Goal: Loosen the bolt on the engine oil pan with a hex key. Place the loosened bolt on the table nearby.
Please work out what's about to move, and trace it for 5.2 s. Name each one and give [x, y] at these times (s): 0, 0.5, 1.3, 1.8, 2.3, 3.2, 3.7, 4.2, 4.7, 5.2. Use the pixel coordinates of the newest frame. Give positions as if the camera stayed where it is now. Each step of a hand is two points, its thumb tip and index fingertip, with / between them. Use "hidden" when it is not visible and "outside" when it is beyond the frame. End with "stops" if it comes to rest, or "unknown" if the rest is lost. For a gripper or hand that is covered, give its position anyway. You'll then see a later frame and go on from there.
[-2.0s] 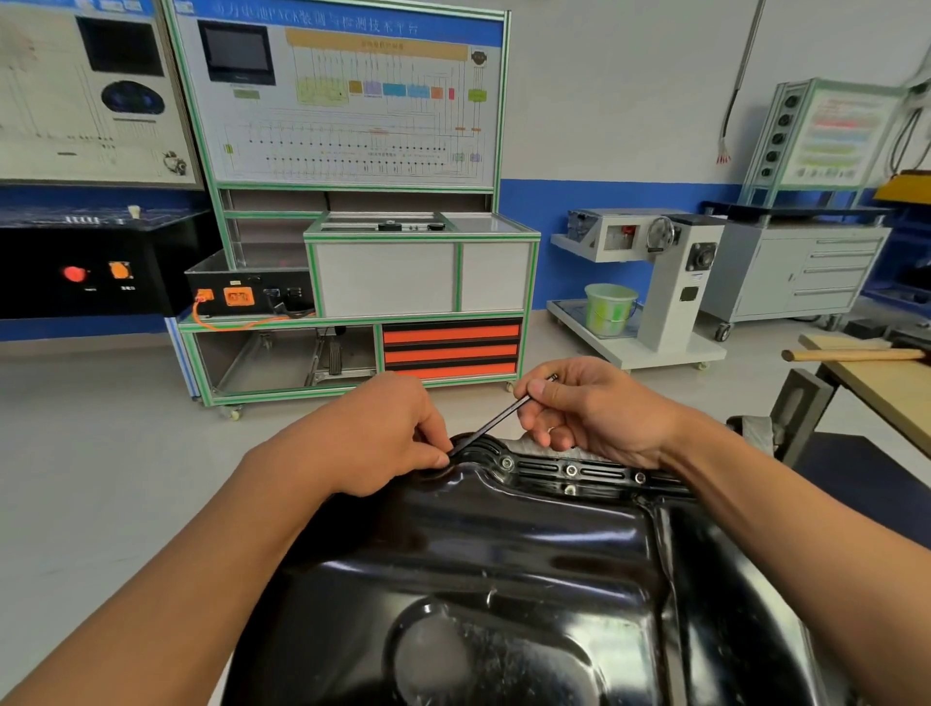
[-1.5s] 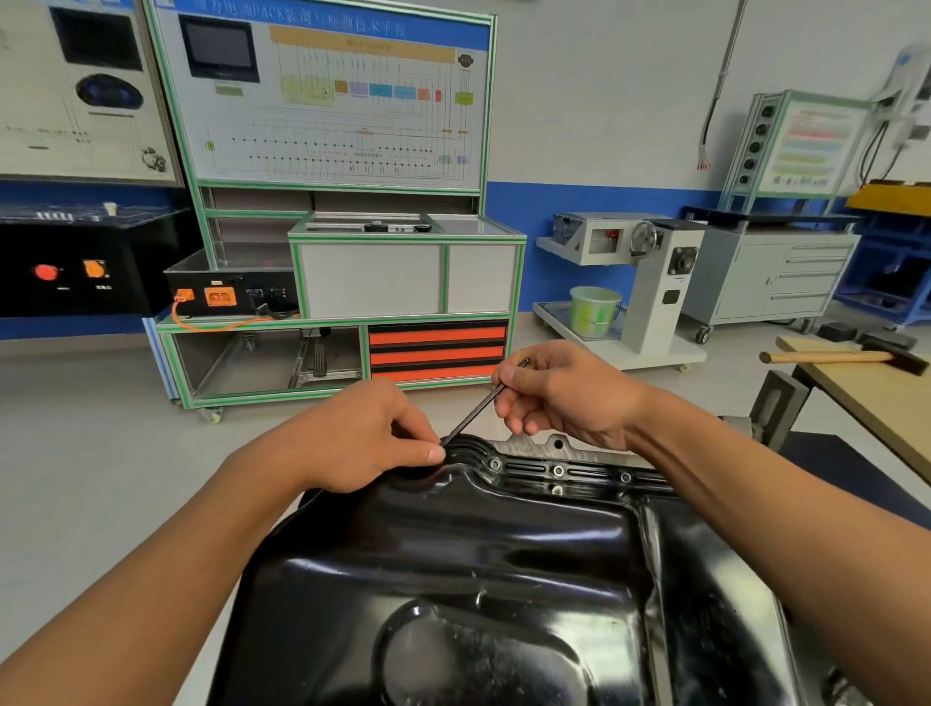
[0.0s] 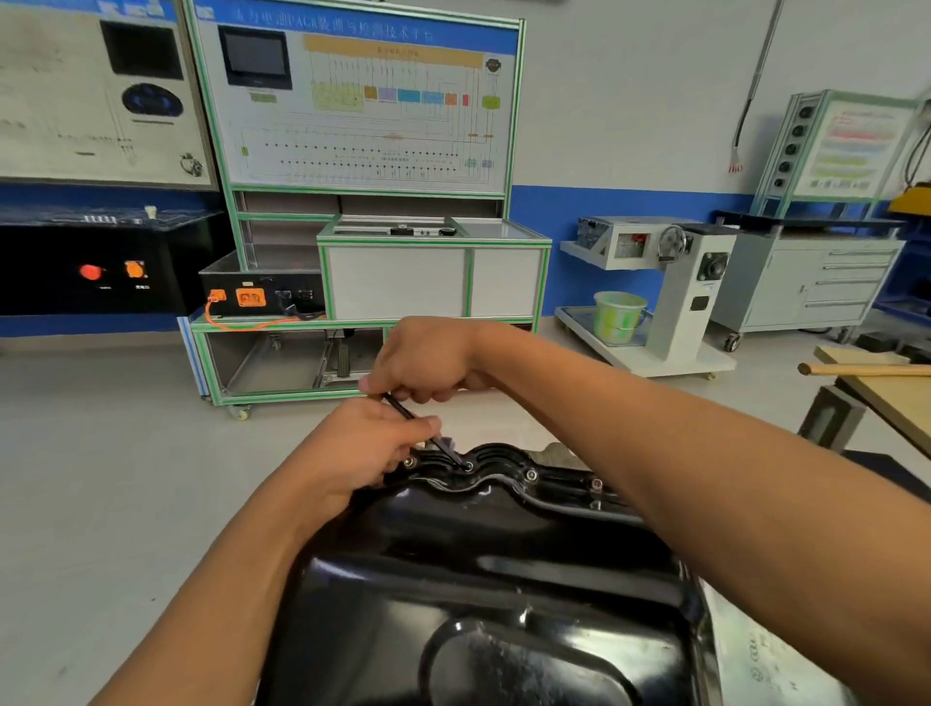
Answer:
black L-shaped hex key: [419, 425] [398, 442] [440, 404] [451, 403] [468, 417] [437, 386] [338, 453] [208, 600] outside outside
left hand: [437, 423]/[429, 449] [419, 425]/[417, 469] [392, 448]/[408, 461] [402, 448]/[417, 449] [412, 452]/[423, 459] [429, 406]/[399, 454] [347, 444]/[353, 448] [181, 600]/[197, 604] outside outside
right hand: [374, 384]/[398, 397] [352, 416]/[377, 430] [460, 361]/[457, 379] [474, 367]/[465, 384] [493, 387]/[485, 399] [443, 342]/[443, 364] [280, 409]/[306, 425] outside outside outside

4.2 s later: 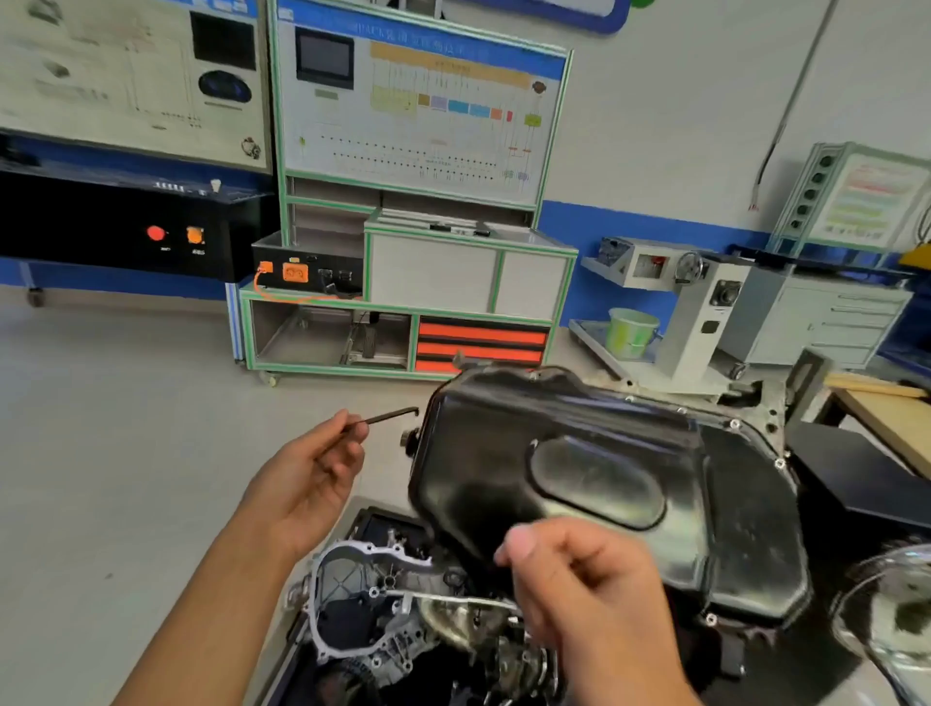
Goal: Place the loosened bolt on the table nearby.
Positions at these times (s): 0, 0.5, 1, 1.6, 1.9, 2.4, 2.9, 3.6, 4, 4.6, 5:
black L-shaped hex key: [370, 421] [382, 623] [402, 577] [411, 565] [405, 551] [411, 563] [429, 555] [480, 580] [501, 617] [487, 588] [481, 577]
left hand: [353, 417]/[363, 421] [375, 622]/[395, 615] [396, 575]/[411, 583] [402, 563]/[421, 571] [394, 549]/[412, 559] [397, 563]/[412, 577] [418, 591]/[409, 605] [475, 649]/[494, 654] [508, 591]/[509, 633] [496, 579]/[480, 622] [496, 576]/[480, 602]
right hand: [507, 550]/[492, 576] [410, 599]/[385, 631] [426, 554]/[403, 575] [431, 548]/[410, 568] [425, 537]/[406, 549] [424, 546]/[405, 565] [433, 551]/[414, 572] [477, 599]/[475, 634] [482, 658]/outside [429, 683]/outside [409, 656]/[400, 676]

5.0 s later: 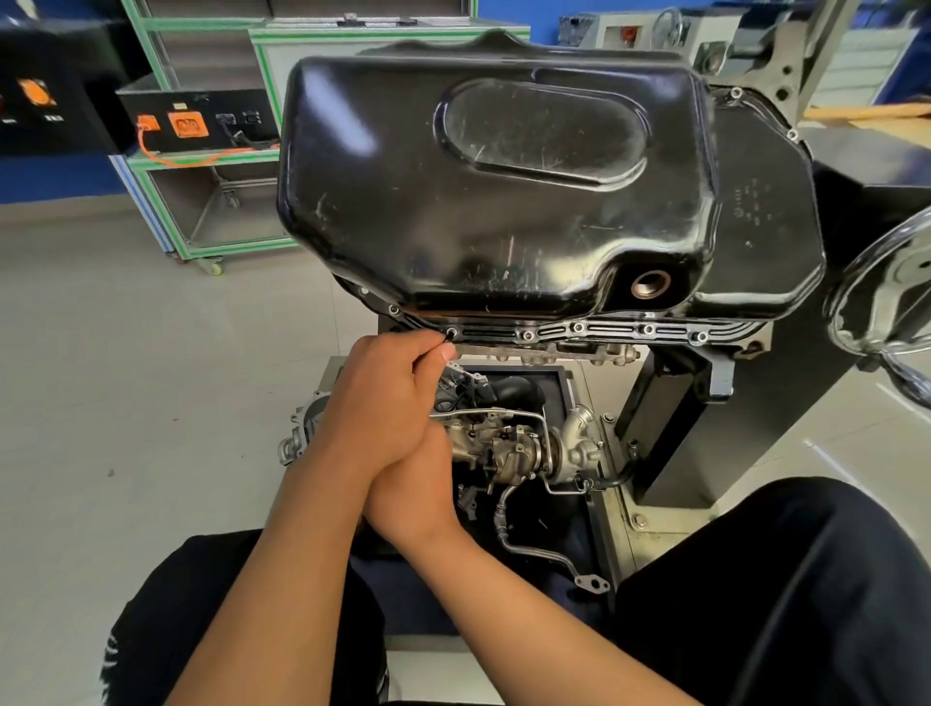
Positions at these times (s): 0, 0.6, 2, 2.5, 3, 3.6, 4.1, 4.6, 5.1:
black L-shaped hex key: [436, 349] [438, 353] [519, 351] [523, 344] [540, 349] [536, 354] [524, 353] [523, 350] [597, 346]
left hand: [449, 339]/[437, 373] [451, 336]/[439, 384] [478, 339]/[491, 334] [469, 332]/[481, 337] [491, 334]/[510, 343] [530, 355]/[554, 372] [518, 349]/[537, 375] [521, 353]/[547, 375] [556, 337]/[576, 351]
right hand: [374, 444]/[366, 462] [416, 442]/[403, 470] [552, 344]/[556, 393] [586, 328]/[547, 358] [594, 346]/[570, 374] [509, 461]/[497, 496] [485, 446]/[473, 475] [495, 437]/[495, 479] [659, 336]/[656, 381]

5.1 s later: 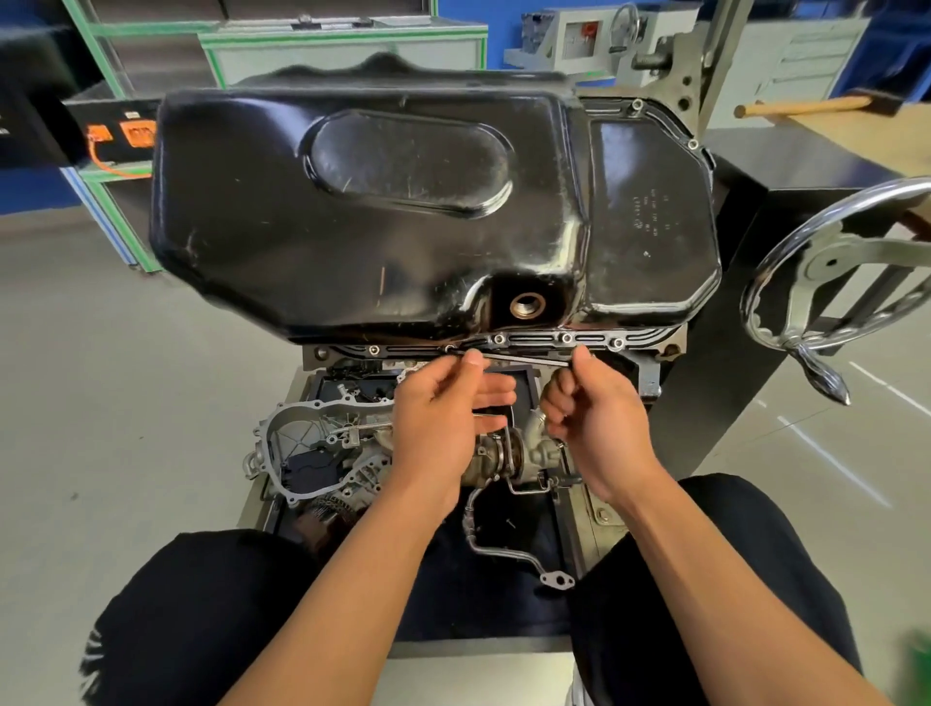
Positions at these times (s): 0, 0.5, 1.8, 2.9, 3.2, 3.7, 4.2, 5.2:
black L-shaped hex key: [515, 358] [520, 356] [511, 370] [482, 350] [483, 350] [485, 351] [498, 360] [577, 333]
left hand: [473, 351]/[494, 364] [475, 348]/[492, 349] [509, 377]/[537, 389] [477, 351]/[492, 360] [488, 344]/[494, 355] [488, 343]/[499, 375] [511, 348]/[510, 393] [534, 329]/[544, 327]
right hand: [575, 345]/[572, 390] [574, 341]/[561, 389] [499, 467]/[507, 513] [423, 466]/[415, 481] [409, 457]/[402, 458] [452, 451]/[448, 492] [491, 447]/[500, 487] [635, 328]/[615, 356]

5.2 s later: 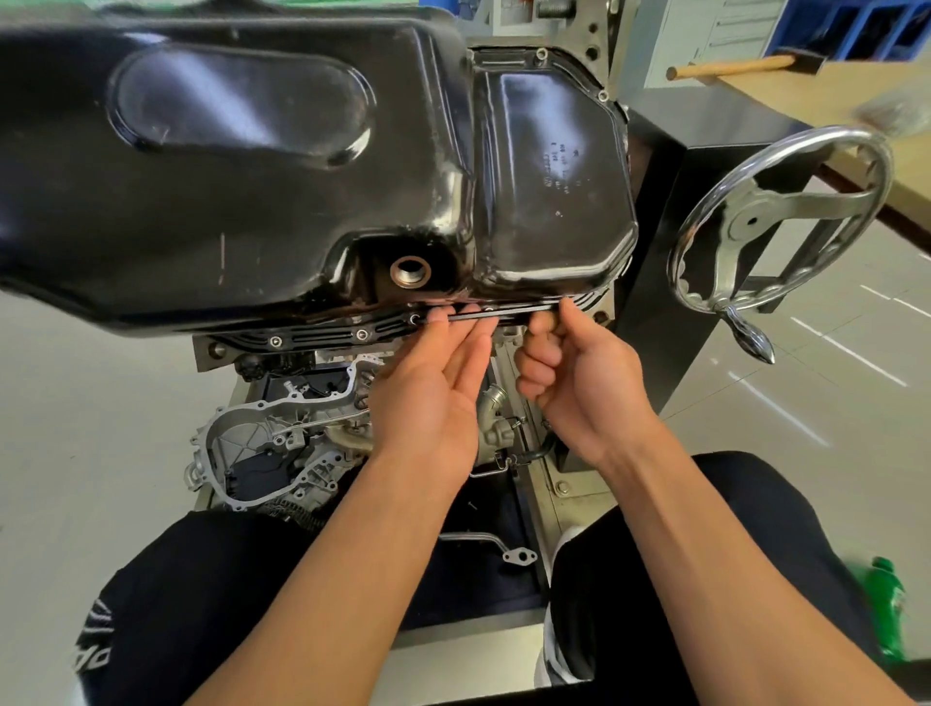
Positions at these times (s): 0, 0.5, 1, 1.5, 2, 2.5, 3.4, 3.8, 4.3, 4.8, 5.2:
black L-shaped hex key: [495, 311] [491, 328] [498, 350] [500, 341] [490, 333] [494, 334] [506, 385] [536, 361] [562, 323] [571, 359] [552, 333]
left hand: [447, 311]/[461, 307] [450, 320]/[469, 320] [498, 352]/[507, 396] [497, 338]/[507, 368] [486, 332]/[496, 368] [492, 333]/[517, 359] [496, 338]/[523, 362] [508, 325]/[539, 349] [536, 314]/[554, 321] [583, 356]/[584, 400] [557, 334]/[553, 377]
right hand: [557, 301]/[534, 333] [549, 315]/[528, 342] [470, 444]/[474, 495] [449, 443]/[448, 481] [425, 443]/[420, 476] [479, 434]/[478, 480] [504, 418]/[501, 464] [554, 389]/[584, 407] [614, 328]/[605, 322] [539, 474]/[561, 508] [508, 453]/[514, 493]

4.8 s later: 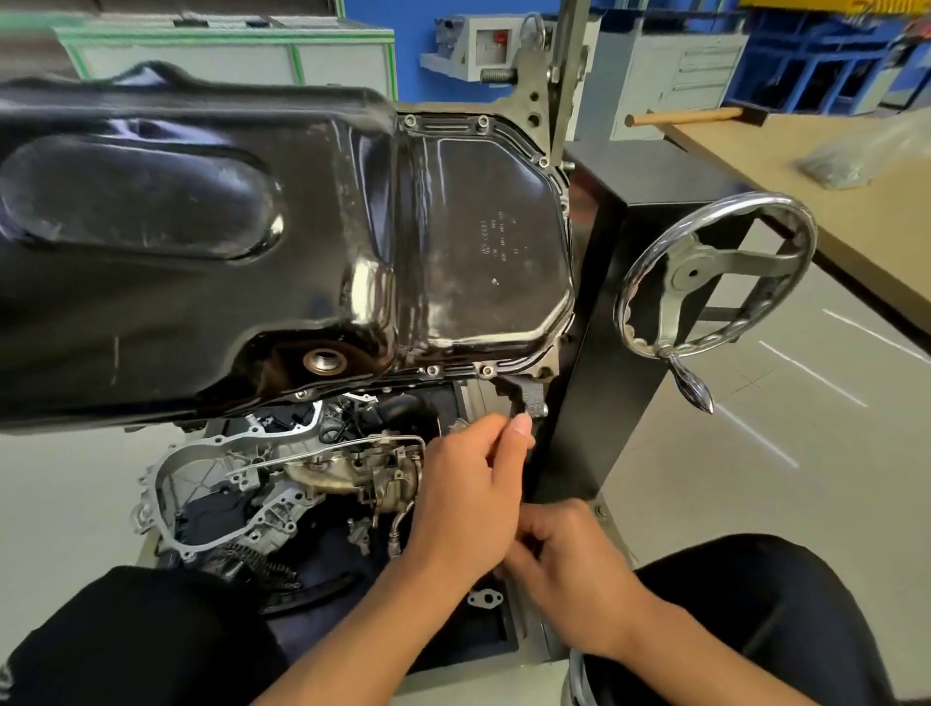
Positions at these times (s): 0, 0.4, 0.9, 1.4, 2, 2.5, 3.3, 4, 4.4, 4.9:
black L-shaped hex key: [515, 412] [496, 385] [488, 378] [483, 374] [494, 379] [518, 445] [494, 378] [514, 457] [560, 360] [555, 375]
left hand: [523, 412]/[528, 454] [498, 389]/[496, 431] [486, 378]/[482, 417] [475, 369]/[478, 411] [495, 378]/[501, 423] [494, 379]/[518, 416] [492, 377]/[517, 408] [492, 373]/[520, 409] [505, 364]/[540, 355] [597, 376]/[631, 386]
right hand: [482, 531]/[505, 567] [452, 509]/[456, 553] [421, 488]/[418, 532] [415, 485]/[421, 538] [477, 485]/[502, 535] [513, 485]/[542, 522] [482, 488]/[507, 540] [501, 485]/[533, 503] [612, 338]/[614, 336] [591, 392]/[598, 413]

